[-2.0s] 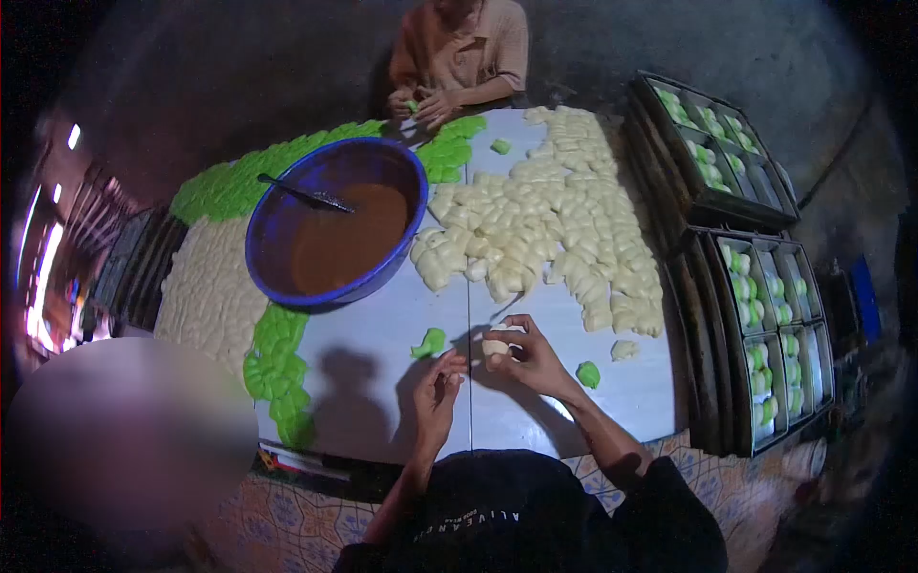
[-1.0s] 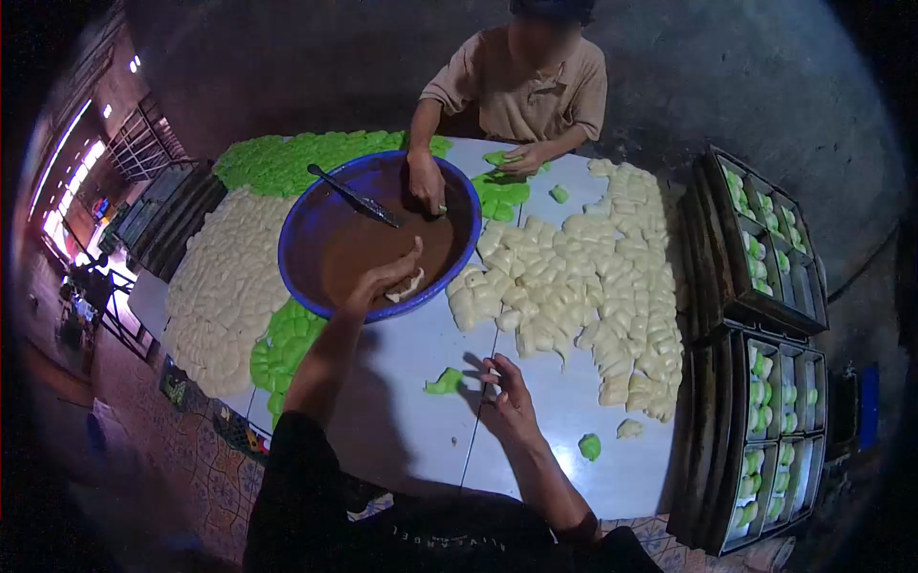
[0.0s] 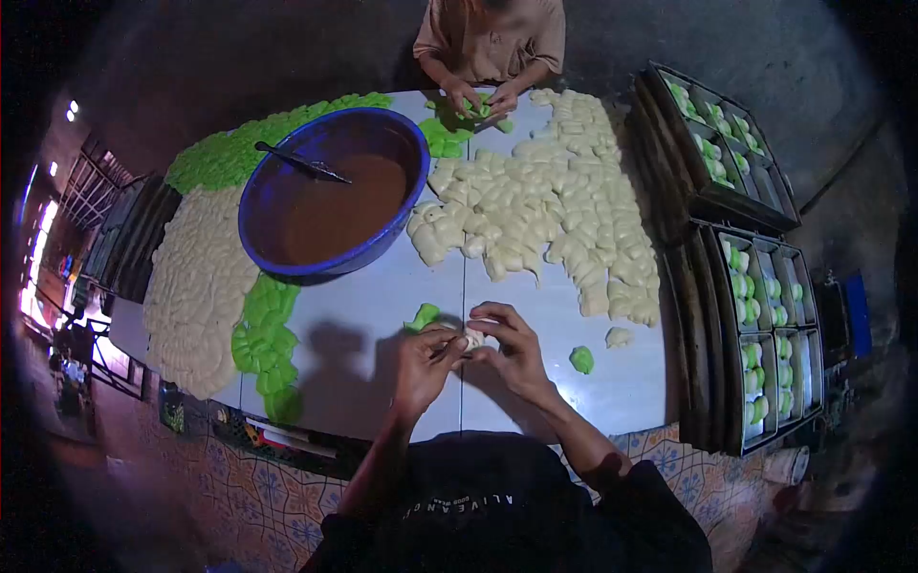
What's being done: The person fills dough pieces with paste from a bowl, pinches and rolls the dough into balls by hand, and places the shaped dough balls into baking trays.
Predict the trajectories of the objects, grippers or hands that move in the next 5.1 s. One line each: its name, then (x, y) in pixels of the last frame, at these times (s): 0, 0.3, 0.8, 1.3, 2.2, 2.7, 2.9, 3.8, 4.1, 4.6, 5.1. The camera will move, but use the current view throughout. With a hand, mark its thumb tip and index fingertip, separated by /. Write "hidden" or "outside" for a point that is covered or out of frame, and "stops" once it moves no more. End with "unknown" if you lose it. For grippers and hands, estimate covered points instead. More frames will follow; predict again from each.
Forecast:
white dough piece: (473, 340) (494, 344) (517, 327) (519, 332) (519, 332) (519, 332) (519, 332) (519, 332) (519, 332) (527, 337) (812, 332)
green dough ball: (518, 345) (518, 345) (518, 345) (518, 345) (518, 345) (518, 345) (518, 345) (518, 345) (518, 345) (526, 351) (803, 337)
green dough piece: (581, 360) (581, 360) (581, 360) (575, 361) (474, 269) (383, 204) (461, 284) (493, 354) (521, 314) (530, 325) (817, 327)
left hand: (463, 339)/(466, 334) (486, 354)/(479, 348) (441, 334)/(438, 315) (468, 346)/(472, 341) (357, 257)/(464, 244) (357, 171)/(373, 211) (401, 245)/(459, 257) (497, 361)/(491, 339) (458, 340)/(448, 319) (464, 346)/(453, 338) (615, 419)/(627, 404)
right hand: (473, 346)/(472, 322) (490, 346)/(491, 316) (522, 334)/(516, 312) (575, 370)/(573, 353) (502, 335)/(484, 278) (487, 302)/(489, 265) (478, 297)/(466, 292) (496, 354)/(492, 332) (525, 321)/(513, 302) (512, 364)/(509, 325) (790, 338)/(816, 316)

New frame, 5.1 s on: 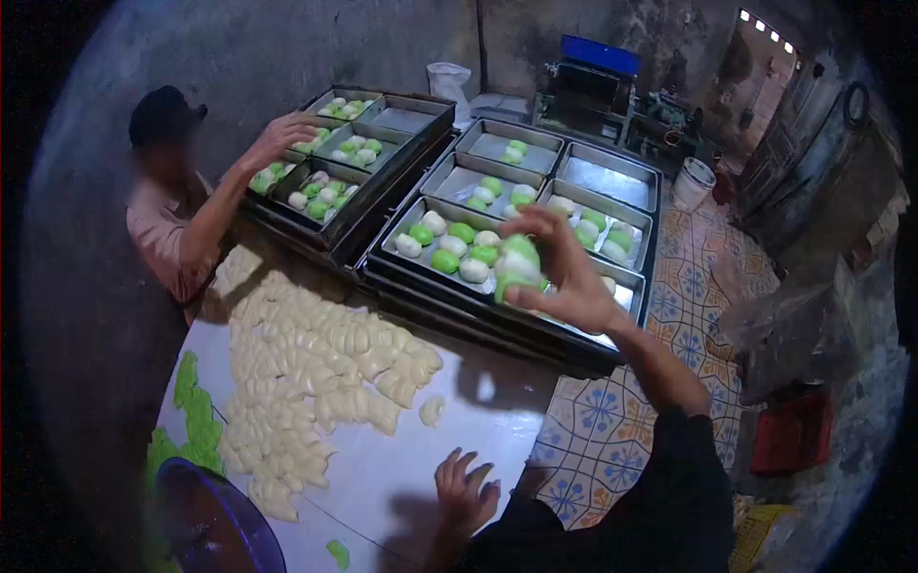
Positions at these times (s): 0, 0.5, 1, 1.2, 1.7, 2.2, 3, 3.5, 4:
white dough piece: (518, 266) (532, 136) (561, 146) (573, 151) (601, 162) (556, 211) hidden hidden hidden
green dough ball: (514, 288) hidden hidden hidden (597, 169) (554, 220) hidden hidden hidden
green dough piece: (519, 248) hidden hidden hidden (603, 156) (557, 202) hidden hidden hidden
white dough piece: (432, 411) (432, 411) (432, 411) (432, 411) (432, 411) (432, 411) (361, 553) (246, 541) (290, 543)
left hand: (497, 478)/(488, 461) (531, 464)/(528, 427) (526, 460)/(531, 427) (519, 460)/(526, 422) (528, 459)/(533, 424) (525, 465)/(526, 430) outside/(344, 570) outside/(216, 542) (226, 558)/(254, 537)
right hand: (509, 292)/(518, 210) (527, 140)/(535, 121) (542, 160)/(538, 138) (535, 166)/(532, 160) (593, 169)/(590, 131) (463, 342)/(440, 310) outside/(327, 565) outside/(292, 534) (310, 538)/(297, 523)

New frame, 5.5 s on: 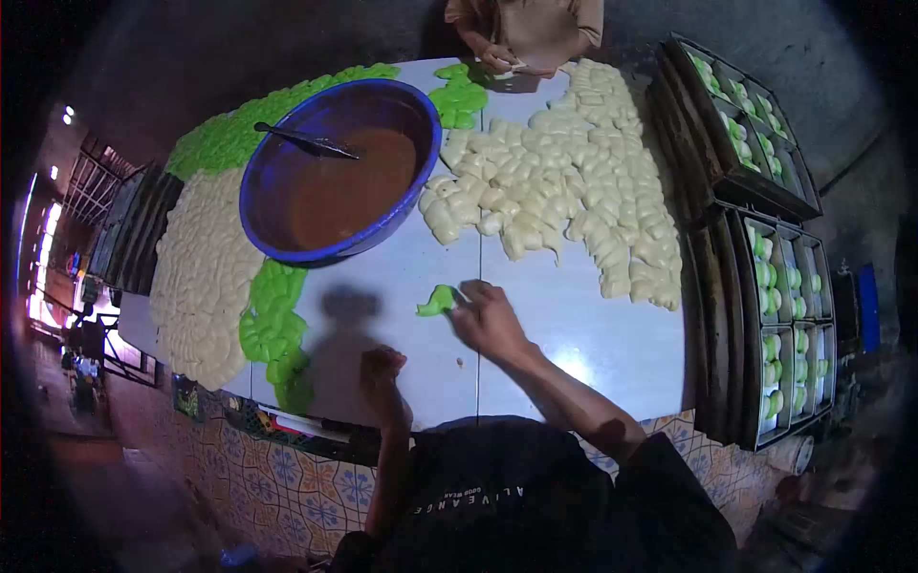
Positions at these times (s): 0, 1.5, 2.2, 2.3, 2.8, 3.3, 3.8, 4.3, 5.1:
green dough piece: (438, 299) (388, 201) (490, 308) (488, 321) (495, 358) (503, 329) stops
white dough piece: hidden hidden hidden hidden hidden hidden hidden (547, 376) (637, 344)
left hand: (398, 358)/(394, 359) (380, 125)/(372, 149) (477, 311)/(482, 302) (479, 317)/(483, 310) (480, 363)/(480, 354) (510, 359)/(505, 310) (512, 354)/(505, 306) (498, 344)/(501, 326) (614, 409)/(591, 406)
right hand: (457, 309)/(458, 292) (492, 284)/(486, 251) (500, 302)/(499, 289) (495, 316)/(490, 298) (491, 355)/(475, 334) (615, 290)/(635, 270) (616, 284)/(647, 262) (549, 379)/(553, 363) (665, 363)/(668, 351)

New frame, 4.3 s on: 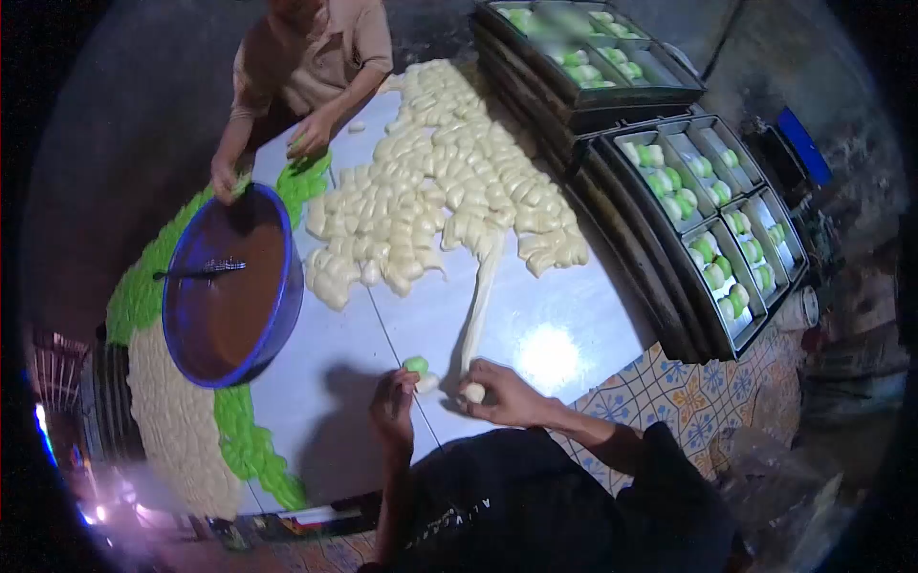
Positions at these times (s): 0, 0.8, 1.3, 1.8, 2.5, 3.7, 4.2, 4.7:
white dough piece: (473, 391) (561, 313) (550, 311) stops
white dough piece: hidden (509, 370) (514, 415) (459, 402) (326, 403) (389, 394) (392, 371) (392, 381)
white dough piece: hidden (501, 307) (507, 322) (597, 389) (583, 346) stops
left hand: (411, 384)/(405, 367) (546, 397)/(523, 403) (543, 427)/(519, 431) (409, 374)/(415, 405) (314, 393)/(294, 372) (389, 375)/(362, 357) (384, 381)/(369, 363) (358, 382)/(380, 365)
right hand: (466, 398)/(464, 381) (595, 321)/(594, 307) (495, 323)/(508, 310) (601, 392)/(611, 392) (581, 327)/(583, 313) (404, 401)/(387, 372) (390, 374)/(380, 358) (368, 404)/(353, 369)

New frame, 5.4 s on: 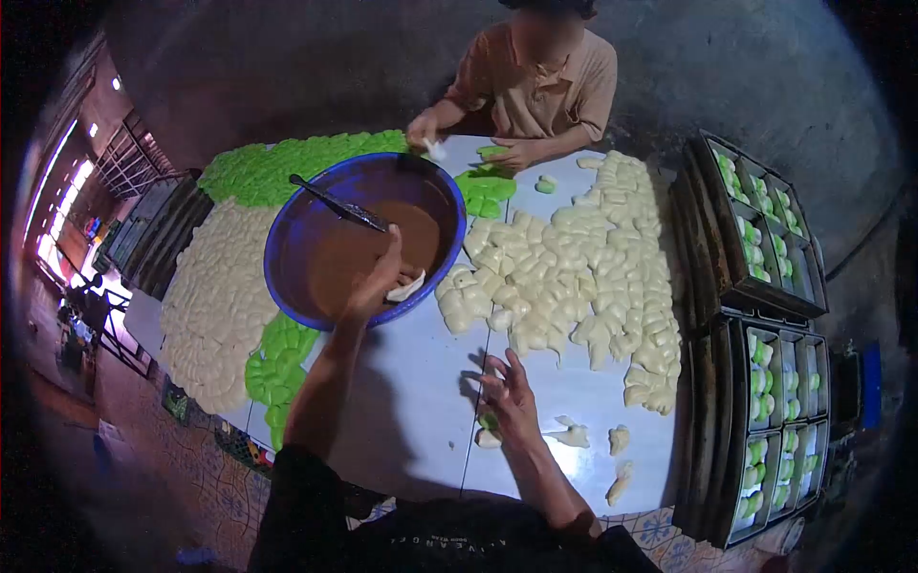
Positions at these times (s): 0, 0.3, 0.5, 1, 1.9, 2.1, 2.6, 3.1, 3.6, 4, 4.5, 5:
white dough piece: (488, 437) (488, 437) (488, 437) (488, 437) (488, 437) (482, 441) (774, 486) (800, 488) (809, 490) hidden hidden hidden
green dough piece: (488, 421) (488, 421) (488, 421) (488, 421) (488, 421) (481, 429) (785, 478) (805, 486) (812, 488) hidden hidden hidden
white dough piece: (406, 286) (464, 364) (470, 384) (488, 446) (490, 416) (493, 424) (802, 476) (810, 485) (816, 485) hidden hidden hidden
white dough piece: (620, 481) (620, 481) (620, 481) (620, 481) (620, 481) (620, 481) (620, 481) (620, 481) (620, 481) (597, 479) (494, 427) (452, 306)
left hand: (395, 226)/(416, 272) (428, 325)/(463, 329) (463, 385)/(465, 363) (489, 424)/(489, 425) (468, 439)/(463, 423) (435, 425)/(436, 418) (570, 452)/(575, 452) (486, 403)/(490, 373) (512, 419)/(515, 419) (537, 471)/(546, 463) (486, 431)/(487, 423) (387, 286)/(446, 281)
right hand: (502, 386)/(509, 347) (485, 365)/(472, 356) (478, 398)/(481, 370) (495, 426)/(492, 414) (490, 426)/(484, 399) (490, 455)/(474, 423) (772, 484)/(811, 458) (801, 482)/(827, 477) (633, 514)/(655, 475) (594, 495)/(606, 468) (494, 430)/(491, 403) (568, 414)/(540, 347)

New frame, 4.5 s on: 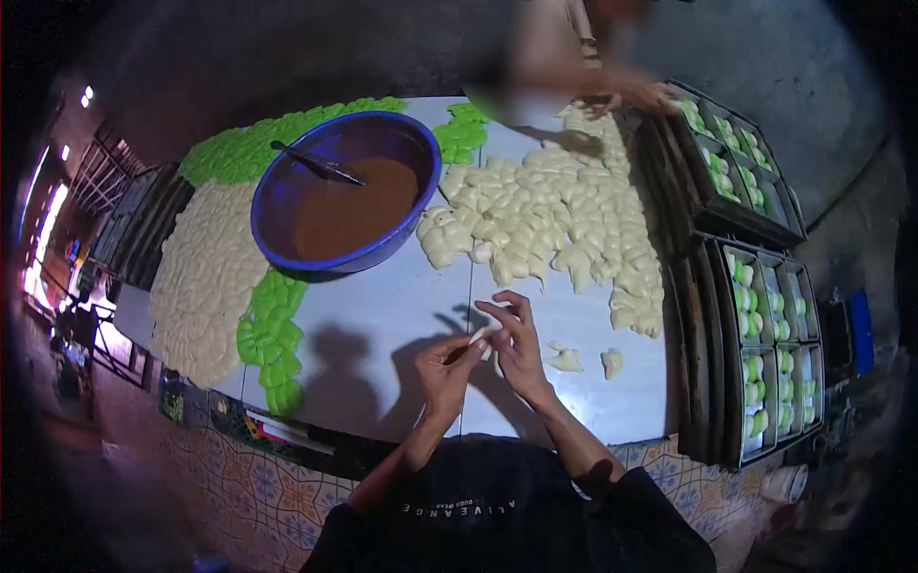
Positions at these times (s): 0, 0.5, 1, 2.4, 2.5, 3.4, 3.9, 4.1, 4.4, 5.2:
white dough piece: (485, 338) (434, 216) (411, 211) (460, 333) (466, 338) (492, 364) (500, 355) stops
green dough piece: hidden hidden hidden hidden hidden hidden hidden hidden (285, 339) (530, 330)
left hand: (477, 343)/(478, 334) (374, 198)/(427, 193) (405, 178)/(404, 206) (440, 319)/(453, 325) (446, 323)/(461, 328) (482, 378)/(453, 315) (470, 370)/(470, 344) (352, 370)/(336, 355) (286, 386)/(258, 387) (451, 362)/(460, 370)
right hand: (485, 329)/(480, 307) (555, 301)/(520, 255) (491, 294)/(481, 277) (494, 339)/(497, 312) (478, 352)/(483, 328) (503, 374)/(489, 349) (525, 344)/(514, 327) (435, 345)/(424, 332) (297, 334)/(282, 322) (530, 326)/(534, 311)

